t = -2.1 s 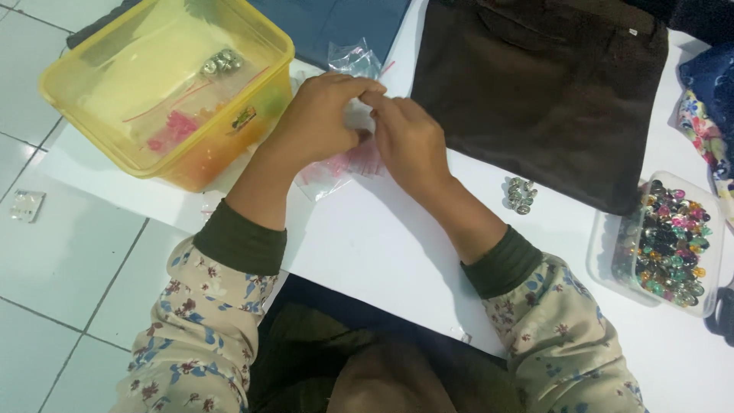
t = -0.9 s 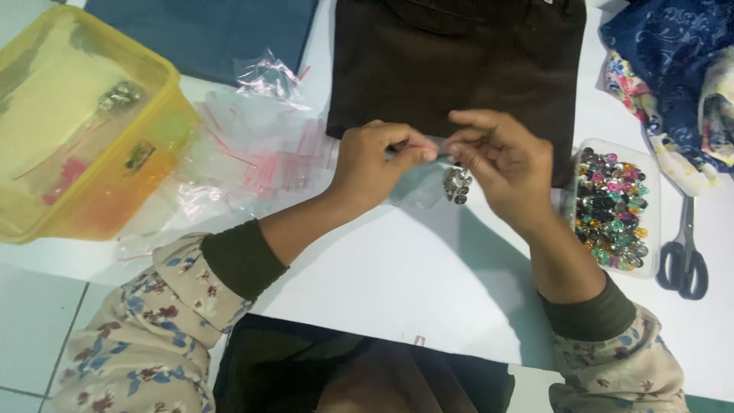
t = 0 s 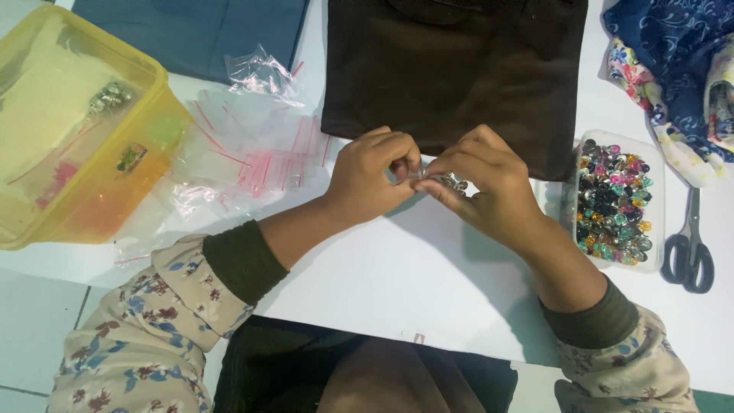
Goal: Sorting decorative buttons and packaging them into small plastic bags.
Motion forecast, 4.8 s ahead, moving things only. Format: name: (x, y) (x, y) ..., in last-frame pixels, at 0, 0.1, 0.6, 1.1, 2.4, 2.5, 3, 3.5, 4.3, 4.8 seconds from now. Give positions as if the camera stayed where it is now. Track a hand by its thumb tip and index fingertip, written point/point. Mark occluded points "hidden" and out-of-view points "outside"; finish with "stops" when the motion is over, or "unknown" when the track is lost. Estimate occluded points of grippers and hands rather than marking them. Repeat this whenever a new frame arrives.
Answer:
small clear zip bag: (413, 176) (408, 175) (412, 179) (404, 193) (415, 167) stops
left hand: (427, 178)/(409, 175) (427, 183)/(411, 172) (436, 181)/(444, 157) (424, 195)/(442, 150) (433, 179)/(429, 133) (433, 182)/(431, 135) stops
right hand: (415, 178)/(424, 175) (419, 178)/(425, 168) (431, 169)/(421, 166) (429, 177)/(422, 173) (443, 169)/(449, 162) (452, 152)/(459, 142) (457, 166)/(458, 157) (457, 196)/(461, 190) (465, 155)/(463, 145) (458, 187)/(457, 183)

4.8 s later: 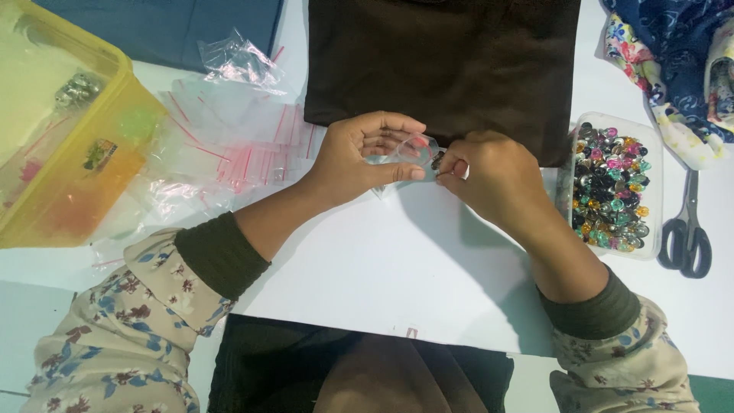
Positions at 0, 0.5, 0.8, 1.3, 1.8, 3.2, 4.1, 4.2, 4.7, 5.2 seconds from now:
right hand: (450, 178)/(449, 174) (425, 139)/(435, 133) (449, 132)/(452, 128) (445, 167)/(445, 159) (431, 136)/(438, 128) (450, 124)/(453, 115) (446, 151)/(445, 144) (438, 160)/(437, 151) (430, 168)/(432, 167) (433, 138)/(428, 130)

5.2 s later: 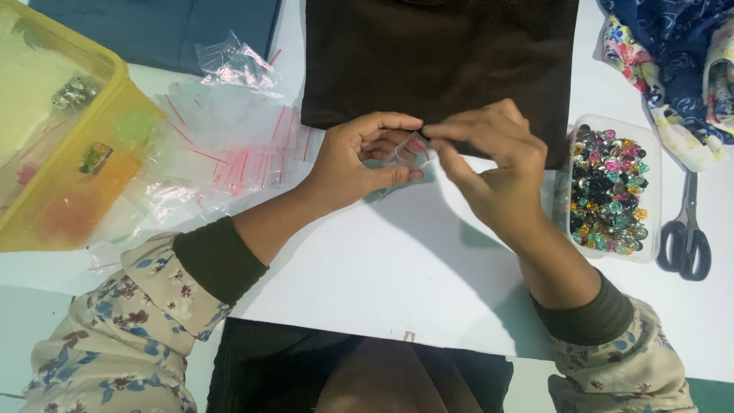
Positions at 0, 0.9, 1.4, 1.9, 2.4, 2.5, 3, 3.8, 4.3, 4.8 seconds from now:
small clear zip bag: (405, 162) (405, 163) (407, 165) (406, 165) (404, 164) (403, 163) (406, 169) (166, 161) outside (55, 109)
smoky silver button: hidden (459, 176) (454, 154) (448, 132) hidden hidden hidden hidden hidden hidden
left hand: (424, 177)/(421, 124) (421, 176)/(418, 122) (424, 180)/(422, 125) (423, 180)/(420, 121) (422, 176)/(415, 106) (418, 168)/(414, 108) (413, 146)/(412, 134) (169, 189)/(194, 169) outside outside/(28, 110)
right hand: (429, 140)/(424, 131) (436, 132)/(439, 126) (464, 167)/(461, 152) (449, 139)/(452, 122) (409, 172)/(421, 149) (414, 166)/(421, 153) (421, 151)/(424, 139) (192, 133)/(193, 113) outside (112, 83)/(115, 104)

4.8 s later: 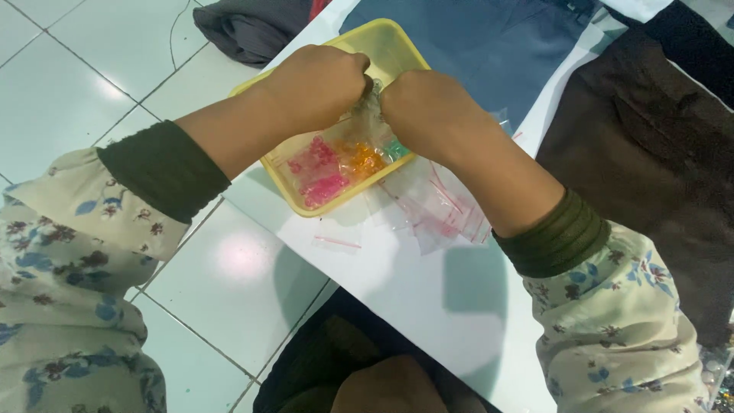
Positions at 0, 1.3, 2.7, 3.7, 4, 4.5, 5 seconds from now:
left hand: (331, 87)/(344, 98) outside outside outside outside outside outside
right hand: (425, 113)/(418, 129) outside outside outside outside outside outside

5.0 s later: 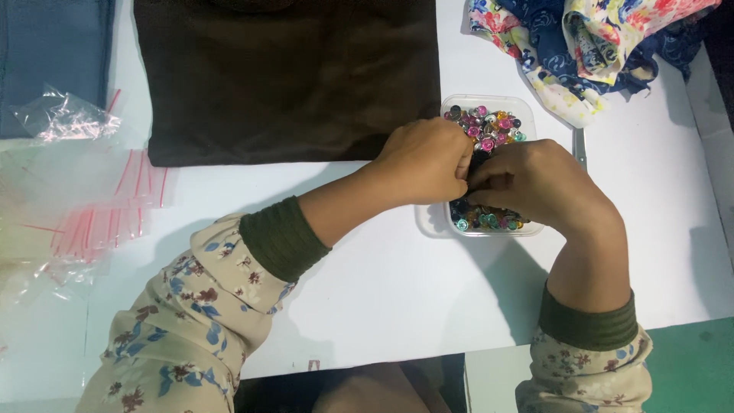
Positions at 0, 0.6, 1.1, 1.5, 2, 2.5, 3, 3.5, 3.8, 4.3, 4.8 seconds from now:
smoky silver button: hidden hidden (477, 168) (483, 129) (404, 150) (320, 173) stops
smoky silver button: hidden hidden (490, 170) (488, 139) (423, 158) (339, 176) (337, 175) stops
left hand: (448, 180)/(454, 183) (453, 180)/(453, 183) (465, 169)/(464, 168) (476, 137)/(476, 138) (395, 160)/(392, 151) (314, 179)/(313, 175) (333, 156)/(329, 148) (470, 218)/(479, 216) (467, 205)/(481, 207) (482, 176)/(491, 171) (477, 187)/(484, 158)
right hand: (479, 199)/(471, 190) (475, 195)/(471, 189) (498, 176)/(497, 167) (490, 142)/(498, 150) (428, 161)/(426, 174) (340, 179)/(340, 188) (360, 185)/(357, 185) (528, 206)/(519, 205) (503, 209)/(515, 213) (510, 176)/(501, 170) (521, 175)/(508, 149)

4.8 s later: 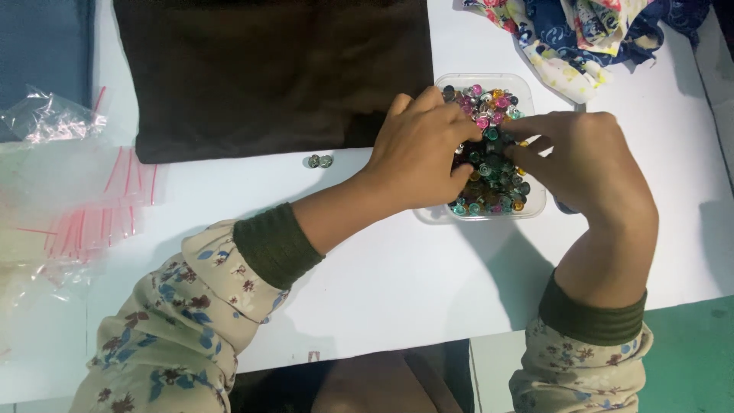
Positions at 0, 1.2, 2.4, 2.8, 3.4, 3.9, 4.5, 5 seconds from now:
dark silver button: hidden hidden hidden (478, 113) (473, 106) (440, 94) (311, 164) (310, 166)
dark silver button: hidden hidden hidden hidden hidden (459, 96) (309, 174) (311, 179)
left hand: (471, 167)/(478, 136) (469, 142)/(492, 126) (457, 135)/(470, 129) (476, 124)/(481, 103) (468, 109)/(474, 101) (433, 104)/(437, 90) (299, 172)/(309, 165) (297, 164)/(300, 149)
right hand: (517, 151)/(503, 126) (500, 142)/(492, 119) (514, 136)/(514, 130) (484, 111)/(487, 108) (486, 114)/(482, 102) (468, 90)/(472, 97) (316, 174)/(314, 172) (332, 168)/(323, 169)

